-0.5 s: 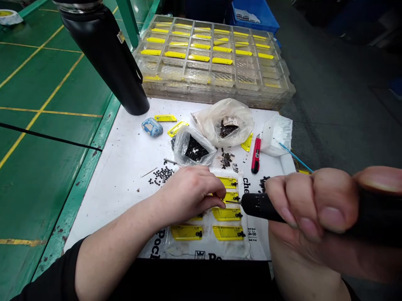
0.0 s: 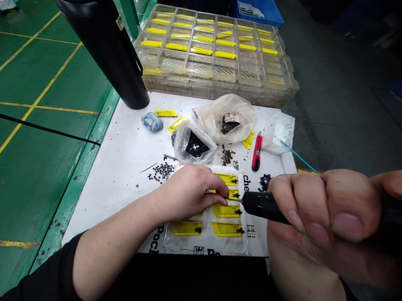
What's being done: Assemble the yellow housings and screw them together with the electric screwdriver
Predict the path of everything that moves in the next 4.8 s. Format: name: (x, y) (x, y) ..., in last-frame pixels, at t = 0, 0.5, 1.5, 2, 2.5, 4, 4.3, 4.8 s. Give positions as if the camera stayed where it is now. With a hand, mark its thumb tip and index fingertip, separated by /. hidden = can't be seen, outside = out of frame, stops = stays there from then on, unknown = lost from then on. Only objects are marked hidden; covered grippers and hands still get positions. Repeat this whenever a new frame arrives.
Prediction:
black electric screwdriver: (339, 214) (300, 228) (199, 262) (186, 255) (190, 267) (199, 267) (208, 260) (348, 187)
left hand: (227, 202)/(225, 202) (228, 219)/(229, 193) (186, 217)/(185, 214) (186, 217)/(185, 213) (186, 217)/(181, 215) (186, 215)/(178, 216) (185, 216)/(178, 217) (185, 214)/(186, 210)

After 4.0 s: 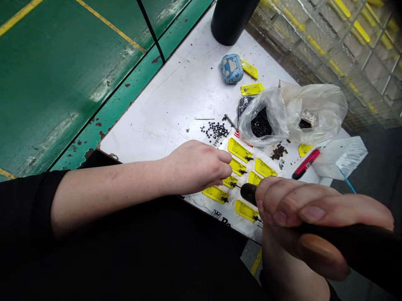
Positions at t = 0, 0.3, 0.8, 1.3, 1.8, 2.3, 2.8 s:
black electric screwdriver: (333, 238) (376, 241) outside outside outside hidden hidden
left hand: (225, 180)/(213, 177) (225, 181)/(213, 178) (236, 179)/(234, 175) (266, 127)/(255, 128) (281, 126)/(265, 132) (268, 211)/(256, 203) (269, 212)/(260, 203)
right hand: (307, 244)/(314, 224) (338, 250)/(324, 207) outside outside outside unknown

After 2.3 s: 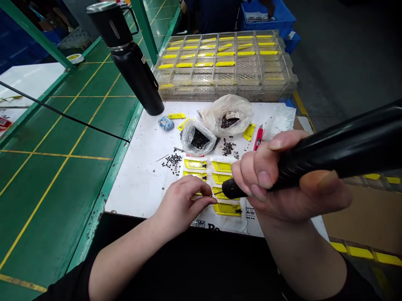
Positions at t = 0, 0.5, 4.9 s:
black electric screwdriver: (317, 157) (316, 160) (273, 231)
left hand: (217, 200)/(210, 198) (217, 201)/(213, 197) (187, 209)/(182, 211)
right hand: (333, 185)/(284, 152) (328, 188)/(288, 157) (190, 215)/(196, 211)

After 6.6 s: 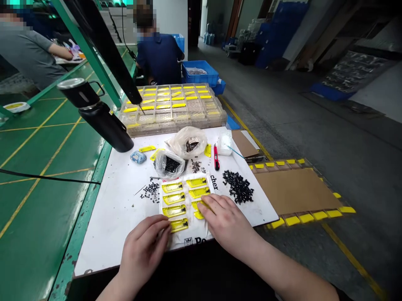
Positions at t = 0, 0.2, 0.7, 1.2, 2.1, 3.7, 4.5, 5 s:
bunch of yellow housings: (200, 199) (198, 196) (197, 195) (197, 190) (211, 172) hidden (216, 106) (210, 98)
left hand: (165, 229)/(170, 224) (163, 196)/(164, 194) (152, 164)/(152, 165) (162, 166)/(162, 167) (156, 162)/(158, 166) (151, 157)/(155, 164) stops
right hand: (206, 215)/(199, 207) (204, 209)/(197, 205) (204, 203)/(199, 203) (203, 195)/(195, 193) (208, 171)/(207, 162) unknown

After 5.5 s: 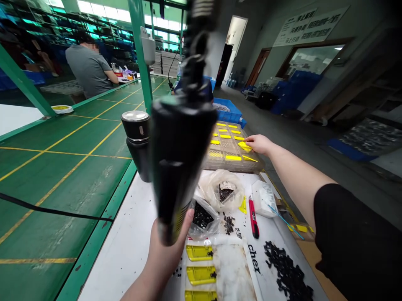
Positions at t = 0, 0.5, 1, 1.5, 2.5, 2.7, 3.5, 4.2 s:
bunch of yellow housings: (245, 146) (245, 147) hidden hidden (243, 146) (244, 147) (240, 154) (244, 154)
left hand: (195, 211)/(189, 214) (194, 209)/(192, 216) (193, 208)/(192, 216) (195, 210)/(193, 217) (192, 207)/(192, 216) (191, 206)/(192, 215) (178, 203)/(174, 209) (174, 198)/(170, 211)
right hand: (241, 143)/(243, 143) (244, 139)/(247, 139) (228, 134)/(231, 134) unknown

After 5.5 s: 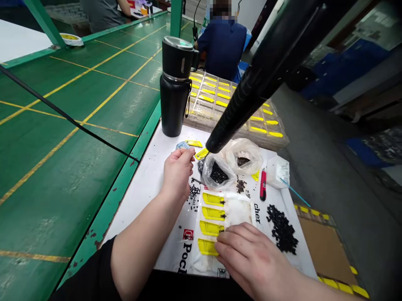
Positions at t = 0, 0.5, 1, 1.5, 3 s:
bunch of yellow housings: (212, 222) (211, 225) (209, 222) (210, 214) (208, 200)
left hand: (196, 149)/(191, 157) (197, 150)/(191, 156) (201, 152)/(195, 157) stops
right hand: (222, 258)/(214, 252) (220, 262)/(209, 250) (219, 241)/(208, 227) (215, 226)/(208, 221) (215, 206)/(210, 201)

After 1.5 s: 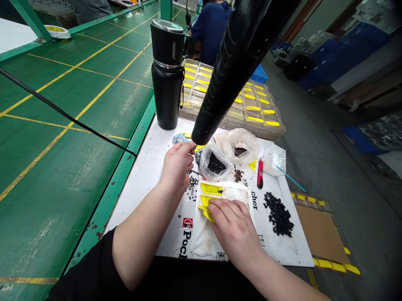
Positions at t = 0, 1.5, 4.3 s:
bunch of yellow housings: (209, 203) (207, 190) (221, 107)
right hand: (214, 214)/(207, 209) (213, 195)/(208, 190) (218, 105)/(219, 101)

